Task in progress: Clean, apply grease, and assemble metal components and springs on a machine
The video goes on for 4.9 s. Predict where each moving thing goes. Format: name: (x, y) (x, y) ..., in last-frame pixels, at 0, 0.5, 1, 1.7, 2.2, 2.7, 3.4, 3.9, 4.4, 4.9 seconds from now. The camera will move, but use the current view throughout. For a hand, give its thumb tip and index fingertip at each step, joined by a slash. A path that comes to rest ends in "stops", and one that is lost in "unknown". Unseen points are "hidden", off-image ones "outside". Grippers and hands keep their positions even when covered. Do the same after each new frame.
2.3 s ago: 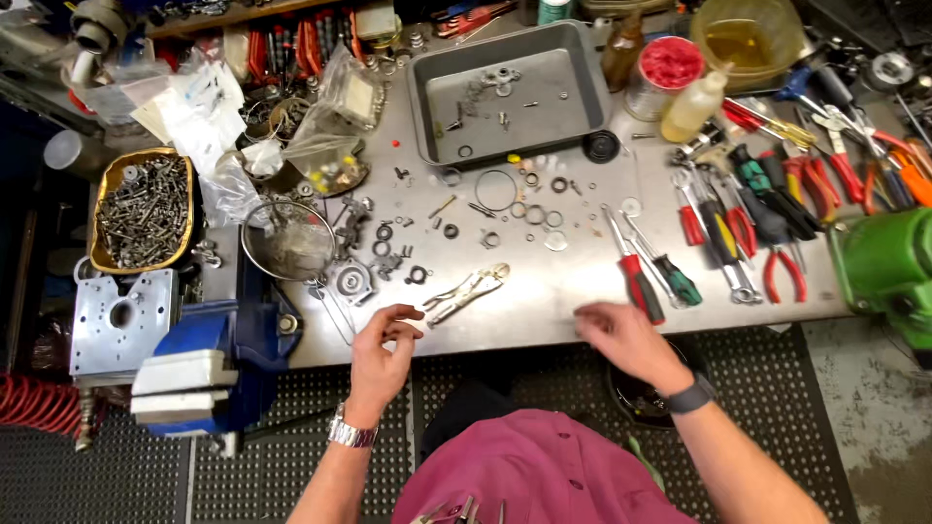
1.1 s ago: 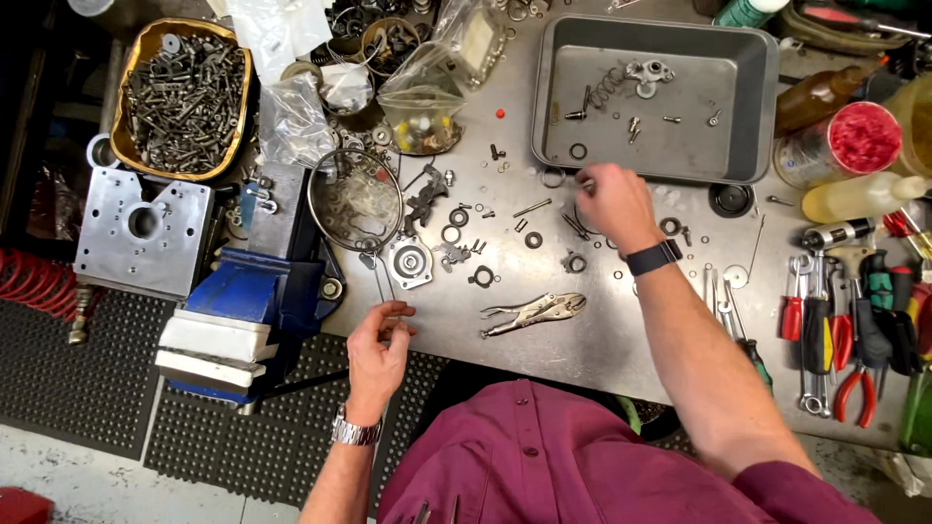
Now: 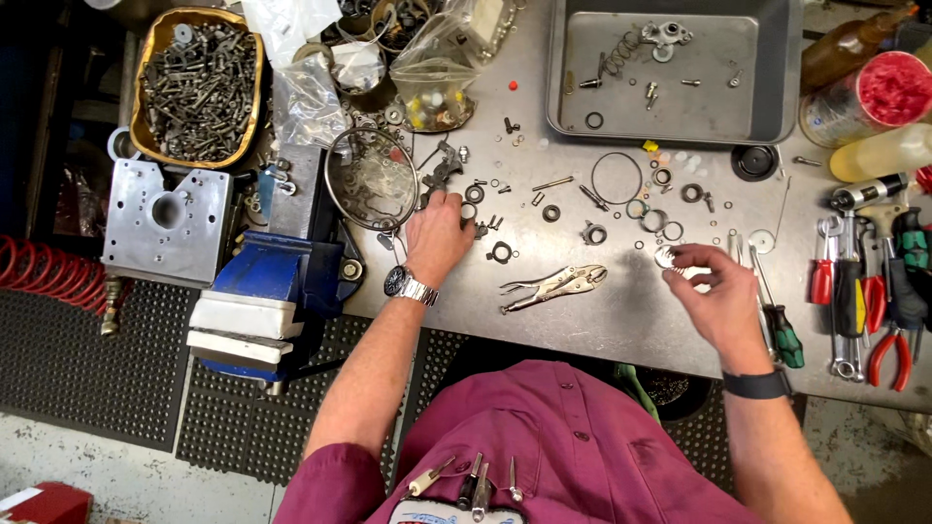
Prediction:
steel coil spring: (668, 258) (655, 266) (887, 391) outside outside outside outside outside outside outside
dark tabbed retaining ring: (501, 252) (525, 241) hidden hidden hidden hidden hidden hidden hidden hidden
left hand: (469, 221)/(457, 212) (518, 254)/(518, 236) (832, 372)/(869, 355) outside outside outside outside outside outside outside
right hand: (666, 272)/(673, 264) (640, 285)/(654, 248) (854, 406)/(922, 376) outside outside outside outside outside outside outside

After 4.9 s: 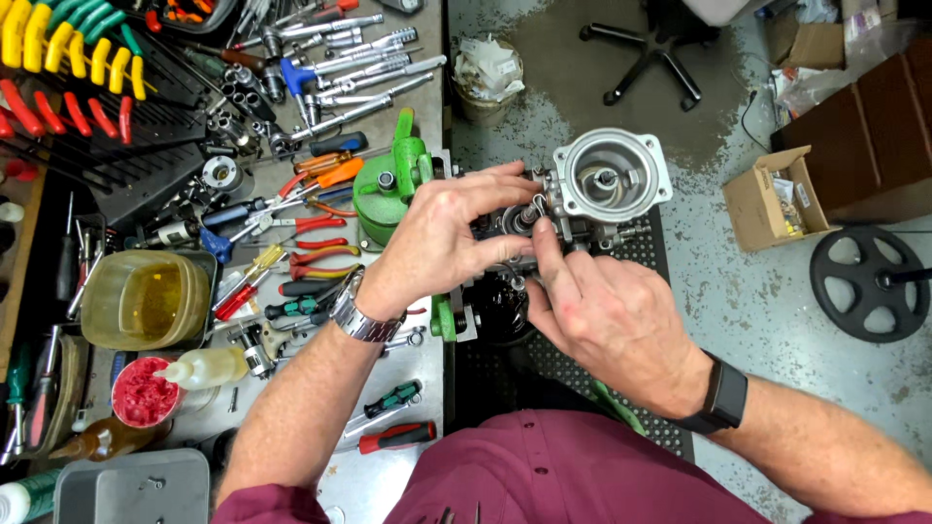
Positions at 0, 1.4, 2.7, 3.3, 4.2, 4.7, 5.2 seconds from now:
left hand: (536, 252)/(534, 199) (532, 253)/(539, 208) outside outside outside outside outside
right hand: (535, 279)/(542, 223) (542, 285)/(547, 219) (512, 426)/(518, 410) outside outside outside (346, 429)/(344, 416)

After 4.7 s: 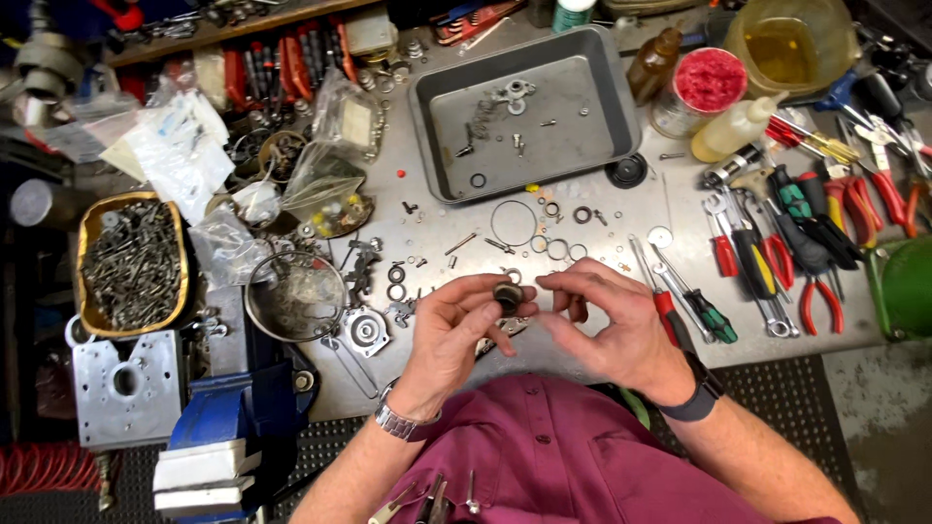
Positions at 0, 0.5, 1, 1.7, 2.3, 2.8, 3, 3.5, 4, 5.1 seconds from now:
dark flanged metal bushing: (507, 297) (544, 282) (584, 253) (608, 243) (601, 254) (595, 275) (613, 306) (599, 343) (533, 423) (572, 470)
small red-handled screwdriver: (724, 255) (724, 255) (723, 248) (681, 265) (661, 271) (644, 276) (658, 286) (734, 338) (674, 520) outside
left hand: (500, 306)/(509, 278) (560, 294)/(558, 270) (611, 267)/(607, 241) (646, 261)/(641, 242) (634, 267)/(632, 249) (622, 290)/(617, 273) (647, 321)/(641, 300) (631, 380)/(622, 352) (547, 482)/(542, 443) outside/(596, 505)
right hand: (539, 312)/(540, 283) (699, 292)/(705, 285) (717, 258)/(728, 254) (698, 276)/(681, 278) (646, 263)/(683, 284) (655, 284)/(675, 300) (676, 296)/(702, 315) (660, 358)/(663, 322) (583, 479)/(593, 469) outside/(639, 520)

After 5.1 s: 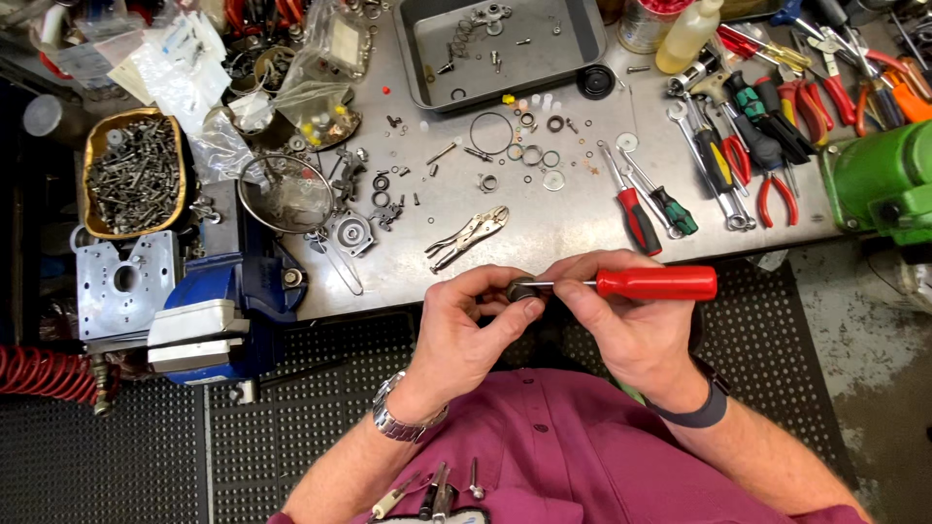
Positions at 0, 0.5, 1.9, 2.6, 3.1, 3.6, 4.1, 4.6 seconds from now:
dark flanged metal bushing: (521, 290) (527, 290) (530, 281) (530, 274) (529, 274) (526, 266) stops
small red-handled screwdriver: (641, 284) (666, 291) (663, 281) (669, 277) (660, 294) (670, 278) (670, 274) (653, 281)
left hand: (541, 305)/(533, 281) (544, 304)/(541, 282) (545, 300)/(540, 274) (545, 289)/(543, 261) (548, 291)/(544, 263) (541, 281)/(535, 260) (549, 279)/(547, 250) (550, 277)/(548, 253)
right hand: (558, 282)/(565, 279) (572, 285)/(580, 285) (572, 277)/(582, 275) (580, 271)/(590, 268) (569, 279)/(581, 276) (580, 265)/(588, 263) (580, 263)/(589, 262) (561, 270)/(576, 269)

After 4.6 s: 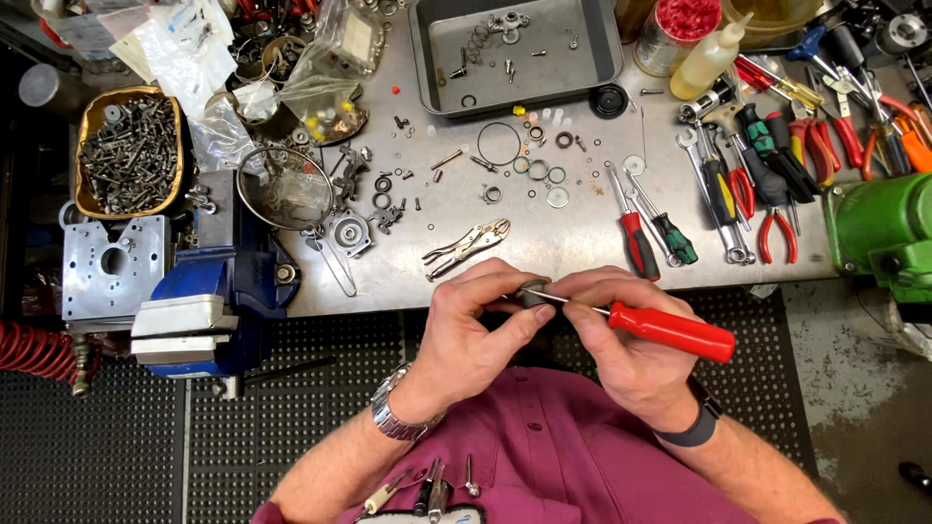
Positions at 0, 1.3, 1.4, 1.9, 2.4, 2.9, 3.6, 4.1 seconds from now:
small red-handled screwdriver: (655, 326) (653, 382) (640, 393) (647, 392) (647, 389) (646, 386) (666, 356) (645, 372)
left hand: (551, 311)/(550, 285) (543, 305)/(543, 289) (532, 304)/(538, 281) (537, 305)/(541, 284) (540, 303)/(542, 283) (541, 301)/(542, 279) (552, 302)/(544, 277) (539, 293)/(541, 271)
right hand: (563, 305)/(578, 305) (576, 333)/(584, 324) (564, 345)/(568, 333) (569, 338)/(570, 332) (574, 332)/(576, 327) (572, 330)/(575, 325) (586, 314)/(588, 312) (568, 324)/(567, 319)

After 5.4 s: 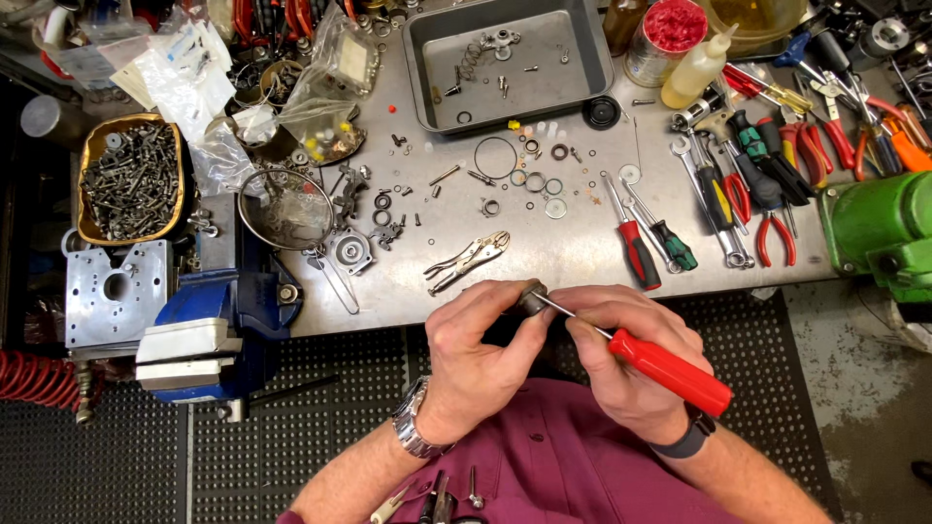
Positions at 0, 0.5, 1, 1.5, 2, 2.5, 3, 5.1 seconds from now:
dark flanged metal bushing: (532, 298) (536, 301) (537, 298) (533, 297) (536, 297) (536, 291) (531, 295) (464, 249)
small red-handled screwdriver: (655, 364) (660, 325) (676, 317) (658, 312) (648, 316) (672, 301) (648, 300) (710, 176)
left hand: (545, 305)/(537, 291) (554, 317)/(553, 300) (555, 314)/(554, 297) (551, 311)/(545, 298) (554, 310)/(550, 297) (558, 311)/(552, 291) (554, 311)/(546, 298) (473, 261)/(476, 246)
right hand: (575, 322)/(577, 320) (580, 306)/(579, 309) (597, 296)/(597, 298) (587, 293)/(585, 296) (574, 301)/(574, 296) (595, 288)/(594, 286) (569, 291)/(579, 289) (688, 105)/(714, 111)

